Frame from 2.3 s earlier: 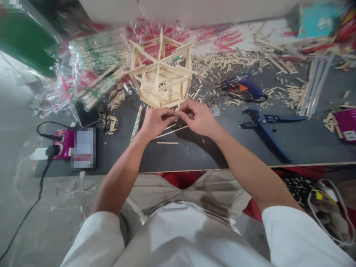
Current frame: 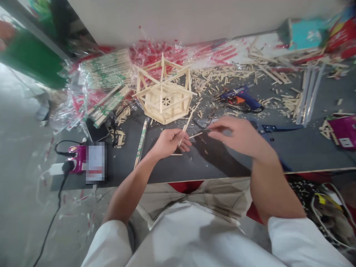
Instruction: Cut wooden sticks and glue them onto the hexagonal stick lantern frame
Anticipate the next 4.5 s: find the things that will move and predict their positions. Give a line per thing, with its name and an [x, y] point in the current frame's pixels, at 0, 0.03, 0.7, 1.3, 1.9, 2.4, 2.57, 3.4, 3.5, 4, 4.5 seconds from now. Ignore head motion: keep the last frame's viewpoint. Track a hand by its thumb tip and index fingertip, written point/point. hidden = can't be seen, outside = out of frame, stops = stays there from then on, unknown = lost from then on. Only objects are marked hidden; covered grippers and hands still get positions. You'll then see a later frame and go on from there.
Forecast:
blue cutting pliers: [267, 132] [267, 132] [265, 134] [212, 143] [207, 144] [201, 142] [204, 145] [215, 159] [215, 159] [222, 146] [258, 138]
medium wooden stick: [186, 126] [186, 126] [190, 122] [187, 130] [190, 135] [189, 135] [192, 138] [201, 150] [202, 150] [194, 157] [166, 137]
short wooden measuring stick: [181, 139] [181, 139] [181, 139] [180, 142] [182, 146] [182, 147] [185, 152] hidden hidden hidden hidden
left hand: [190, 131]/[187, 141] [189, 131]/[187, 140] [195, 133]/[187, 143] [194, 138]/[185, 145] [188, 142]/[187, 149] [193, 141]/[188, 149] [191, 145]/[191, 153] [204, 162]/[203, 171] [203, 162]/[202, 172] [194, 159]/[195, 169] [162, 139]/[163, 136]
right hand: [209, 133]/[209, 132] [218, 133]/[217, 132] [267, 144]/[270, 132] [208, 149]/[207, 151] [202, 152]/[204, 152] [201, 145]/[209, 154] [203, 149]/[210, 156] [216, 164]/[221, 161] [216, 164]/[221, 161] [224, 151]/[234, 151] [257, 144]/[276, 136]

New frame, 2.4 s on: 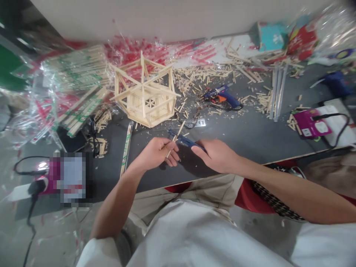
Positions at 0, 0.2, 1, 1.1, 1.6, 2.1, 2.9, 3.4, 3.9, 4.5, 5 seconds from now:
blue cutting pliers: [189, 143] [192, 146] [203, 158] [204, 158] [209, 145] [239, 134] [241, 134] [246, 133] stops
medium wooden stick: [176, 138] [179, 140] [189, 152] [190, 152] [183, 160] [154, 142] [149, 145] [149, 145] hidden hidden hidden
long wooden stick: [168, 145] [168, 145] [168, 145] [168, 145] [168, 145] [168, 145] [168, 145] [169, 148] [182, 144] [201, 121] [178, 102]
left hand: [180, 144]/[177, 153] [179, 148]/[179, 157] [193, 163]/[193, 173] [192, 164]/[192, 173] [183, 163]/[185, 172] [149, 145]/[150, 140] [145, 157]/[147, 156] [142, 158]/[148, 157] [153, 141]/[155, 144] [174, 131]/[175, 130] [168, 132]/[170, 126]
right hand: [189, 147]/[198, 154] [192, 150]/[198, 156] [205, 163]/[209, 160] [205, 163]/[209, 160] [211, 150]/[220, 149] [239, 140]/[254, 131] [238, 140]/[240, 131] [191, 146]/[184, 141] [201, 147]/[197, 143] [216, 111]/[206, 119] [169, 132]/[172, 129]

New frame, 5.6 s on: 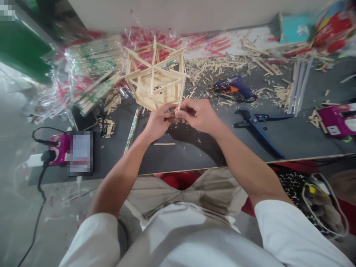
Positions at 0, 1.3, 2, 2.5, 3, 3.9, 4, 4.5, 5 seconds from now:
blue cutting pliers: [258, 126] [258, 126] [258, 126] [258, 126] [260, 128] [218, 131] [212, 132] [204, 131] [200, 129]
long wooden stick: [181, 95] [193, 84] [185, 85] [193, 102] [194, 104] [187, 98] [190, 94] [191, 109] [190, 107]
short wooden measuring stick: hidden [177, 118] hidden hidden hidden [175, 127] [176, 127] [176, 132] [176, 132]
left hand: [176, 120]/[180, 110] [185, 112]/[182, 117] [185, 118]/[183, 124] [189, 125]/[185, 133] [192, 128]/[185, 136] [187, 119]/[184, 129] [187, 119]/[183, 130] [184, 128]/[185, 134] [183, 128]/[185, 134]
right hand: [174, 113]/[181, 116] [175, 112]/[185, 112] [167, 113]/[181, 116] [245, 124]/[255, 117] [264, 140]/[267, 115] [218, 142]/[221, 143] [211, 141]/[212, 140] [201, 140]/[203, 138] [196, 139]/[200, 137]

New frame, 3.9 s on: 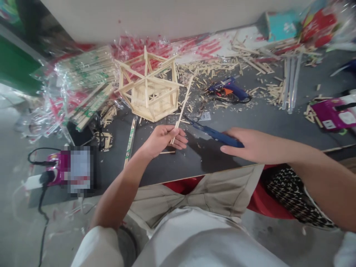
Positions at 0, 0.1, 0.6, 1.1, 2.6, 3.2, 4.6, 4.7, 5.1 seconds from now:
blue cutting pliers: [217, 136] [211, 137] [202, 136] [198, 135] [197, 135] [195, 136] [256, 127] [262, 127] [257, 124]
long wooden stick: [184, 108] [186, 103] [188, 117] [188, 115] [187, 117] [184, 117] hidden hidden hidden
left hand: [186, 128]/[183, 137] [185, 128]/[182, 137] [183, 136]/[184, 142] [181, 135]/[184, 142] [180, 135]/[181, 143] [184, 137]/[181, 144] [151, 138]/[155, 130] [150, 137]/[153, 130] [147, 147]/[151, 138]
right hand: [218, 148]/[221, 147] [211, 148]/[212, 145] [201, 147]/[202, 144] [196, 146]/[199, 143] [192, 144]/[207, 147] [192, 143]/[203, 145] [252, 137]/[268, 125] [256, 135]/[272, 123] [244, 127]/[247, 116]

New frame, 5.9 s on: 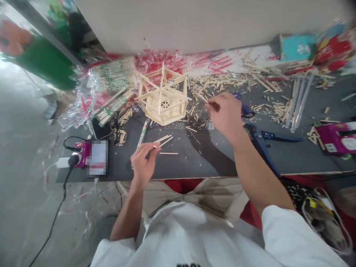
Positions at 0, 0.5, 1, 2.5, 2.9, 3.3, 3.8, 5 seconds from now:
blue cutting pliers: [263, 142] [263, 142] [263, 142] [263, 142] [263, 142] [263, 142] [263, 142] [217, 146]
short wooden measuring stick: hidden [160, 124] hidden hidden hidden hidden [179, 142] [180, 145]
wooden stick offcut: [204, 99] [189, 121] [184, 127] [181, 127] [184, 124] [184, 122] [183, 128] [187, 133]
left hand: [158, 146]/[160, 147] [162, 127]/[164, 128] [179, 132]/[179, 138] [178, 134]/[177, 140] [180, 133]/[181, 135] [191, 137]/[185, 138] [188, 138]/[184, 141] [191, 144]/[185, 145]
right hand: [206, 105]/[203, 106] [185, 122]/[186, 126] [178, 130]/[179, 131] [176, 133]/[179, 134] [177, 132]/[183, 132] [182, 131]/[186, 133] [236, 141]/[239, 134] [221, 151]/[222, 156]

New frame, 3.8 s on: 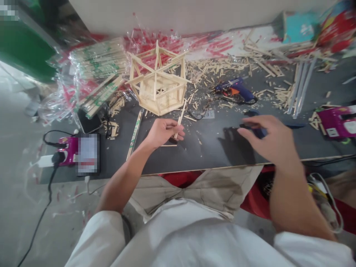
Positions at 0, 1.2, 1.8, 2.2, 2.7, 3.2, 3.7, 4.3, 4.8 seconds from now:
blue cutting pliers: [258, 129] [218, 135] [202, 136] [200, 138] [200, 138] [198, 136] [198, 137] [200, 139] [203, 136]
short wooden measuring stick: [176, 133] [178, 136] [178, 140] [178, 139] [179, 139] [178, 139] [178, 139] [180, 141] hidden
wooden stick offcut: [181, 118] [185, 123] [187, 129] [186, 129] [187, 128] [186, 128] [186, 128] [188, 129] [184, 134]
left hand: [187, 128]/[182, 132] [191, 134]/[184, 136] [187, 139]/[184, 144] [184, 139]/[183, 143] [184, 139]/[182, 143] [184, 139]/[182, 146] [185, 139]/[182, 146] [187, 140]/[184, 145] [191, 140]/[184, 144]
right hand: [238, 130]/[240, 122] [223, 141]/[223, 146] [204, 142]/[200, 143] [202, 144]/[204, 150] [202, 144]/[203, 149] [201, 141]/[213, 149] [200, 142]/[210, 150] [202, 143]/[209, 148] [204, 142]/[212, 148]

